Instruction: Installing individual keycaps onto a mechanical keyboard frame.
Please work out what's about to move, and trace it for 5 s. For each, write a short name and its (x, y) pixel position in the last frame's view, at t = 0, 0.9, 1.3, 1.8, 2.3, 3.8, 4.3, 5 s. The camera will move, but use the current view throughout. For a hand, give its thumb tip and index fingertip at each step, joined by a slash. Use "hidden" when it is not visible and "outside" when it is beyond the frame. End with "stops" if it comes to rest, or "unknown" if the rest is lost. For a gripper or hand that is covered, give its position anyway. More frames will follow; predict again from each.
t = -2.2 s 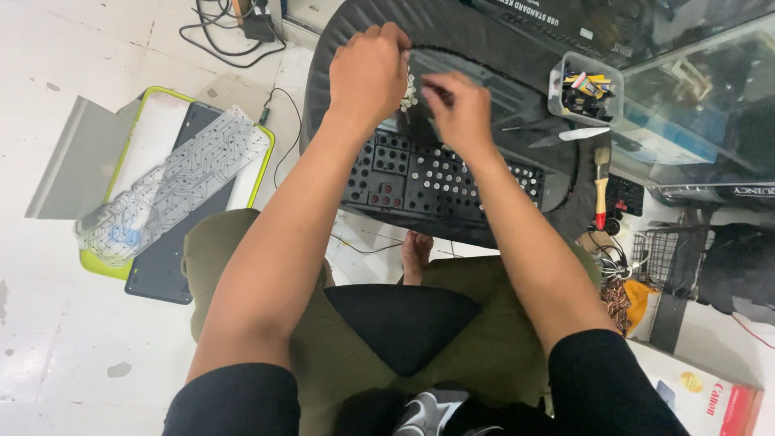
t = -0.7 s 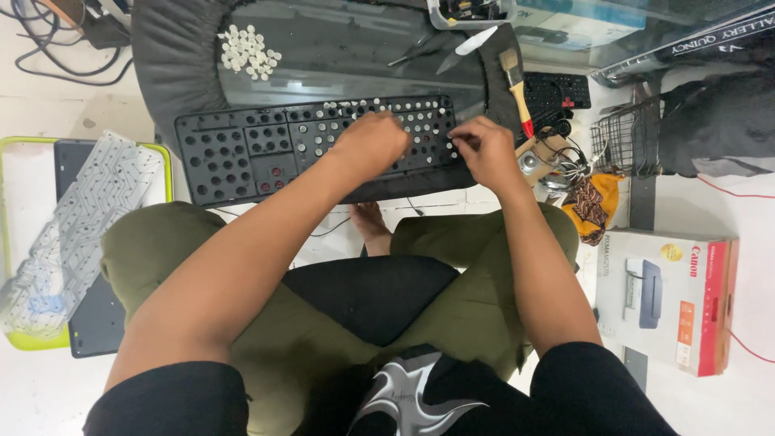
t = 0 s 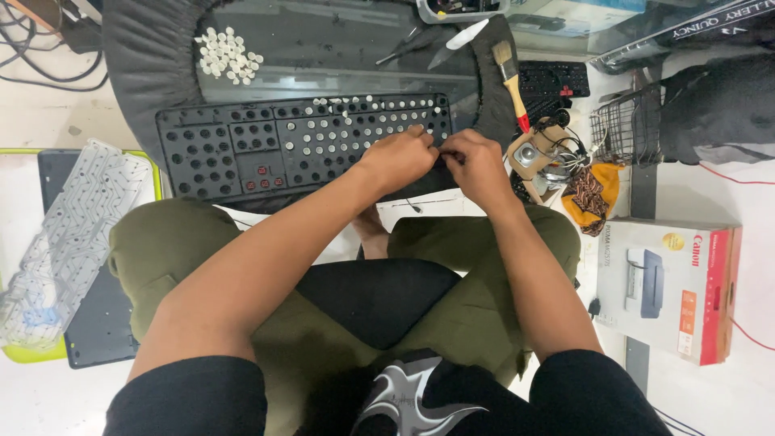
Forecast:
left hand: (420, 152)/(424, 155) (235, 45)/(232, 48) (265, 68)/(253, 53) (205, 90)/(189, 79) (172, 61)/(152, 44) (249, 91)/(228, 92) (269, 73)/(252, 86) (305, 73)/(287, 74)
right hand: (447, 156)/(440, 150) (443, 160)/(441, 154) (442, 130)/(439, 123) (422, 138)/(426, 134) (393, 113)/(393, 103) (444, 110)/(445, 102) (440, 110)/(440, 111) (443, 142)/(444, 138)

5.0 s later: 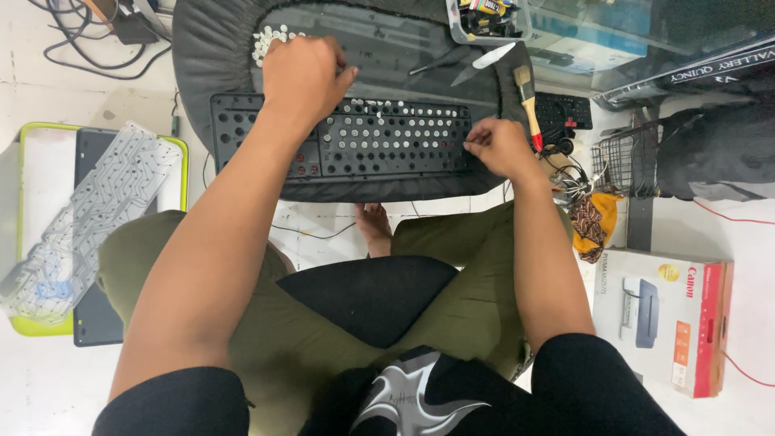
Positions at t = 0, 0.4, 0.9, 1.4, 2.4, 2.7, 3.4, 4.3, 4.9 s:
small white rubber dome: hidden hidden (404, 121) (373, 133) (462, 114) hidden hidden hidden hidden
left hand: (352, 69)/(335, 69) (353, 71)/(337, 71) (404, 121)/(404, 120) (373, 133)/(371, 129) (279, 58)/(271, 58) (279, 58)/(262, 53) (317, 61)/(306, 52) (355, 85)/(345, 74) (388, 130)/(382, 98)
right hand: (468, 146)/(469, 143) (468, 148)/(469, 146) (421, 128)/(421, 119) (375, 135)/(377, 116) (465, 116)/(463, 117) (461, 111)/(457, 110) (450, 113)/(448, 102) (455, 115)/(452, 113) (397, 109)/(400, 102)

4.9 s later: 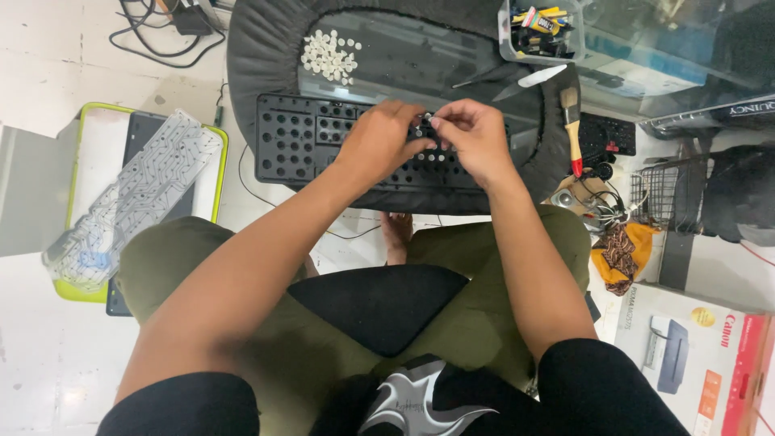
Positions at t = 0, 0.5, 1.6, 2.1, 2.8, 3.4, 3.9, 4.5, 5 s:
small white rubber dome: (427, 116) (418, 122) (463, 119) hidden hidden hidden hidden hidden hidden
small white rubber dome: hidden hidden hidden hidden hidden hidden hidden (334, 67) (451, 114)
left hand: (422, 144)/(420, 112) (409, 126)/(408, 122) (314, 61)/(305, 68) (329, 58)/(312, 56) (344, 52)/(328, 46) (352, 59)/(340, 53) (346, 67)/(334, 58) (343, 72)/(329, 65) (432, 137)/(438, 109)
right hand: (434, 123)/(437, 117) (418, 118)/(420, 114) (469, 129)/(464, 118) (462, 130)/(463, 125) (471, 131)/(459, 119) (474, 129)/(467, 126) (481, 125)/(475, 123) (481, 126)/(476, 124) (451, 115)/(465, 110)

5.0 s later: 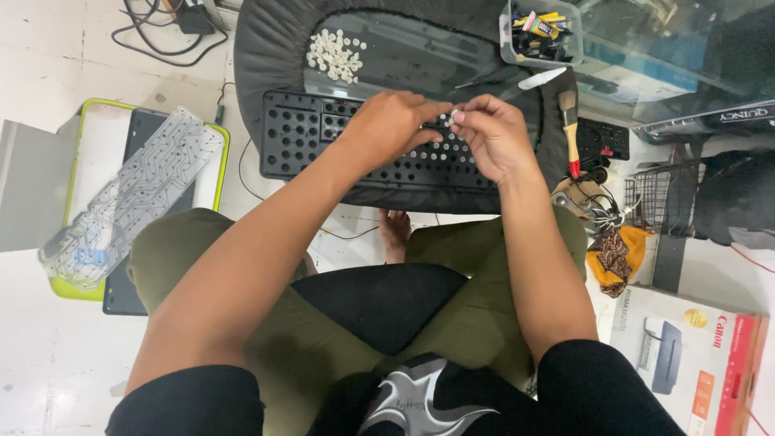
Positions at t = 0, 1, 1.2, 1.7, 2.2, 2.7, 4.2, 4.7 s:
small white rubber dome: (454, 114) (434, 112) (441, 109) (472, 101) (488, 100) (456, 122) hidden hidden
left hand: (435, 137)/(442, 109) (428, 114)/(421, 111) (384, 80)/(383, 84) (329, 71)/(324, 63) (334, 68)/(324, 60) (340, 62)/(333, 58) (387, 105)/(397, 98) (338, 64)/(332, 48)
right hand: (454, 115)/(468, 111) (436, 113)/(435, 100) (446, 106)/(443, 98) (478, 100)/(474, 94) (496, 97)/(492, 94) (460, 124)/(458, 119) (427, 106)/(430, 111) (428, 111)/(424, 111)

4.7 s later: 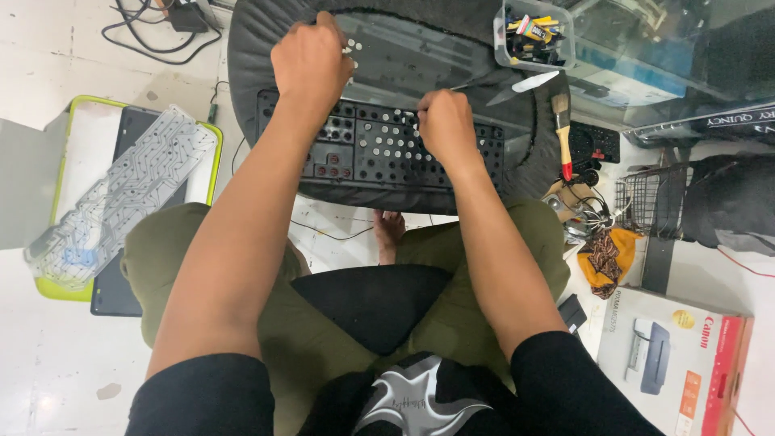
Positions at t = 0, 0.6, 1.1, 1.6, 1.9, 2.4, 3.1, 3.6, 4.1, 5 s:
left hand: (335, 62)/(329, 46) (369, 101)/(389, 101) (388, 113)/(377, 117) (385, 107)/(383, 91) (404, 110)/(384, 99) (341, 60)/(321, 54) (411, 116)/(396, 109) (388, 108)/(396, 100) (394, 112)/(389, 88) (398, 123)/(399, 114)
right hand: (424, 111)/(421, 111) (430, 115)/(424, 118) (422, 115)/(425, 117) (416, 114)/(424, 108) (424, 114)/(426, 107) (428, 123)/(425, 118) (431, 127)/(428, 122) (432, 130)/(430, 126) (418, 128)/(418, 124) (434, 89)/(435, 88)

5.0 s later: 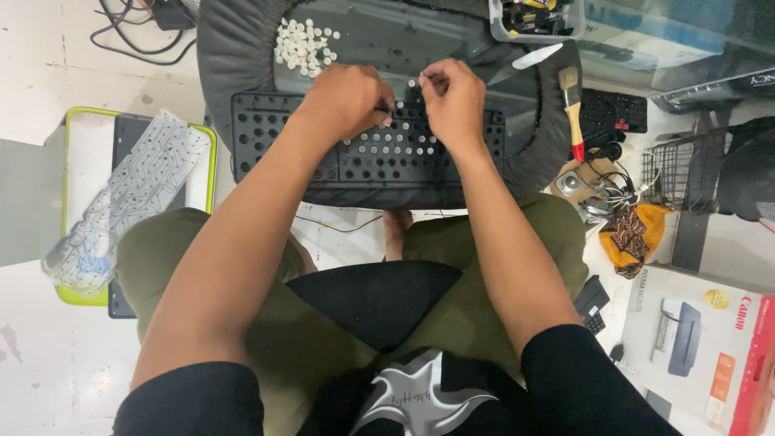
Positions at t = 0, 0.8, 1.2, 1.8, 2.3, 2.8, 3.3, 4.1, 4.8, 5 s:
small white rubber dome: (412, 84) (404, 90) (401, 76) (405, 64) (403, 87) (399, 103) (400, 105) (400, 105) hidden hidden
left hand: (387, 119)/(387, 109) (313, 55)/(305, 51) (392, 96)/(390, 55) (394, 72)/(400, 66) (339, 57)/(331, 50) (332, 64)/(322, 53) (363, 79)/(360, 79) (383, 93)/(387, 97) (381, 100)/(403, 107) (380, 101)/(403, 107)
right hand: (422, 79)/(422, 79) (406, 95)/(400, 92) (398, 76)/(401, 73) (411, 71)/(401, 60) (404, 90)/(399, 84) (400, 103)/(408, 108) (437, 89)/(435, 93) (421, 107)/(429, 117) (425, 106)/(427, 111) (430, 106)/(433, 111)

